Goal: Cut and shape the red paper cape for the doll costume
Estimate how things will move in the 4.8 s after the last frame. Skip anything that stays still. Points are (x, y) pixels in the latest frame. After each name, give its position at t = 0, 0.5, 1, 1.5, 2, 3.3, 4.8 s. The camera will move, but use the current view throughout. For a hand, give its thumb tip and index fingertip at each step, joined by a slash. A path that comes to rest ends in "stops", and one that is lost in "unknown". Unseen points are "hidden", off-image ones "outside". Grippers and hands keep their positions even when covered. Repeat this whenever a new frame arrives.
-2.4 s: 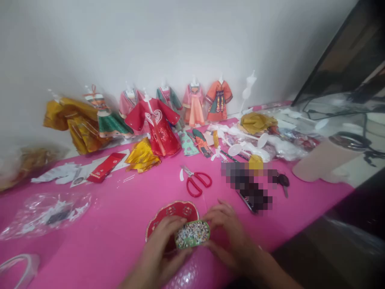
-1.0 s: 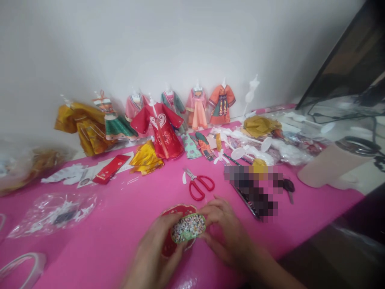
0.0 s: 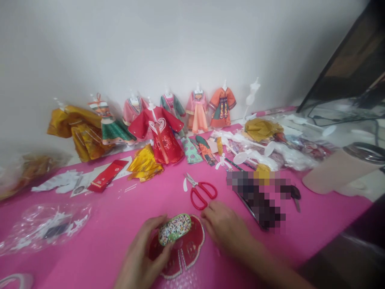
small oval box of multicolored beads: (175, 229) (176, 231) (183, 237) (186, 242) (188, 240) (187, 249) (188, 250)
thin pink pen: hidden hidden (207, 213) (216, 241) (210, 234) (211, 241) (214, 246)
left hand: (166, 237)/(165, 221) (168, 240)/(167, 223) (178, 249)/(178, 225) (184, 253)/(182, 229) (183, 253)/(181, 229) (185, 259)/(184, 243) (183, 268)/(180, 258)
right hand: (206, 218)/(205, 224) (215, 223)/(206, 219) (209, 222)/(200, 227) (203, 237)/(196, 239) (194, 265)/(192, 232) (194, 260)/(194, 241) (198, 257)/(198, 244)

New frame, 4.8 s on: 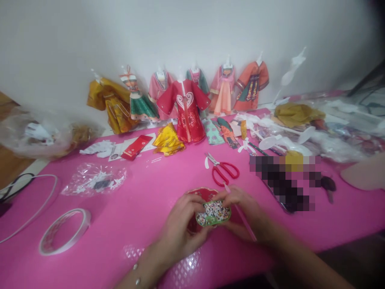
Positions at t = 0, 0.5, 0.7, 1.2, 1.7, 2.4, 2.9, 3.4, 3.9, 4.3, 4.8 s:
small oval box of multicolored beads: (213, 213) (210, 211) (210, 211) (204, 203) (203, 202) (214, 220) (213, 217) (210, 219) (211, 221) (211, 221) (196, 201)
thin pink pen: (239, 212) (236, 210) (236, 208) (294, 212) (308, 201) (244, 225) (239, 220) (235, 221) (237, 224) (239, 226) (242, 220)
left hand: (207, 226)/(206, 217) (207, 219)/(206, 213) (207, 219)/(206, 213) (199, 211)/(199, 204) (199, 209)/(197, 202) (208, 226)/(211, 217) (206, 227)/(207, 214) (202, 227)/(205, 216) (205, 228)/(209, 218) (206, 229)/(215, 214) (189, 208)/(192, 193)
right hand: (221, 220)/(223, 209) (220, 221)/(219, 206) (220, 220)/(219, 205) (277, 188)/(266, 186) (295, 196)/(292, 195) (224, 237)/(226, 219) (219, 226)/(226, 218) (216, 227)/(222, 217) (216, 230)/(220, 217) (218, 231)/(223, 222) (218, 225)/(226, 209)

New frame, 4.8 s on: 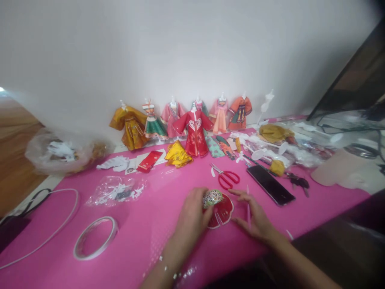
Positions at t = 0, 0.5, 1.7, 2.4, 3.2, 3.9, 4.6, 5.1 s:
small oval box of multicolored beads: (212, 198) (187, 195) (196, 207) (205, 218) stops
thin pink pen: (248, 209) (244, 214) (249, 209) (228, 207) (221, 211) stops
left hand: (207, 205)/(209, 192) (187, 199)/(183, 188) (194, 212)/(193, 200) (202, 228)/(206, 208) stops
right hand: (232, 216)/(236, 202) (231, 231)/(231, 201) (242, 215)/(233, 205) (218, 217)/(210, 213) (212, 219)/(211, 221) stops

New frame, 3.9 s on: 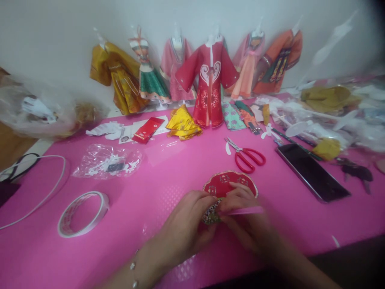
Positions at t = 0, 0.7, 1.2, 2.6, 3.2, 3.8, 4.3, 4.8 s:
small oval box of multicolored beads: (212, 211) (213, 210) (213, 210) (193, 186) (201, 194) (208, 202) (206, 199) (206, 200)
thin pink pen: (242, 211) (246, 210) (243, 212) hidden hidden (224, 148) stops
red-handled scissors: (244, 155) (244, 155) (244, 155) hidden (241, 153) (275, 176) (241, 218) (237, 220)
left hand: (212, 221)/(219, 202) (212, 220)/(217, 201) (211, 221)/(217, 200) (193, 191)/(190, 179) (199, 200)/(199, 188) (205, 210)/(208, 195) stops
right hand: (225, 214)/(223, 218) (227, 215)/(225, 217) (226, 217)/(224, 220) (226, 149)/(220, 150) (243, 153)/(246, 150) (273, 176)/(260, 161) (255, 229)/(232, 210) (250, 229)/(234, 219)

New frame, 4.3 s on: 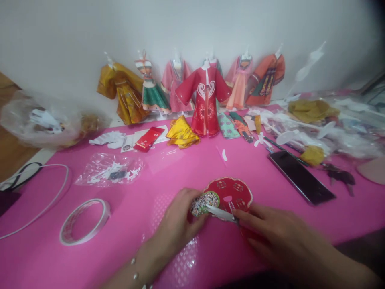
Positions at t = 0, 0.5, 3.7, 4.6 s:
small oval box of multicolored beads: (205, 204) (205, 204) (189, 188) (189, 188)
red-handled scissors: (237, 221) (234, 224) (246, 226) (245, 226)
left hand: (205, 211)/(206, 198) (205, 213)/(206, 198) (204, 218)/(212, 217) (204, 219)/(214, 218)
right hand: (251, 232)/(229, 214) (247, 232)/(232, 223) (260, 231)/(241, 224) (256, 228)/(244, 225)

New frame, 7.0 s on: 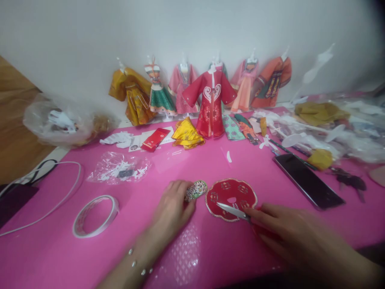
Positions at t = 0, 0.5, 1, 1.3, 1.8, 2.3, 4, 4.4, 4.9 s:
small oval box of multicolored beads: (196, 191) (210, 203) (215, 208) (216, 209) (215, 209) (215, 209) (197, 189) (196, 188) (197, 185)
red-handled scissors: (250, 220) (248, 224) (250, 227) (250, 227) (249, 227) (250, 226) hidden (250, 228) (249, 230)
left hand: (191, 198)/(195, 189) (204, 214)/(210, 196) (207, 219)/(215, 200) (208, 220)/(216, 201) (209, 219)/(216, 201) (208, 219)/(215, 201) (193, 197)/(195, 185) (192, 196)/(193, 183) (207, 214)/(216, 208)

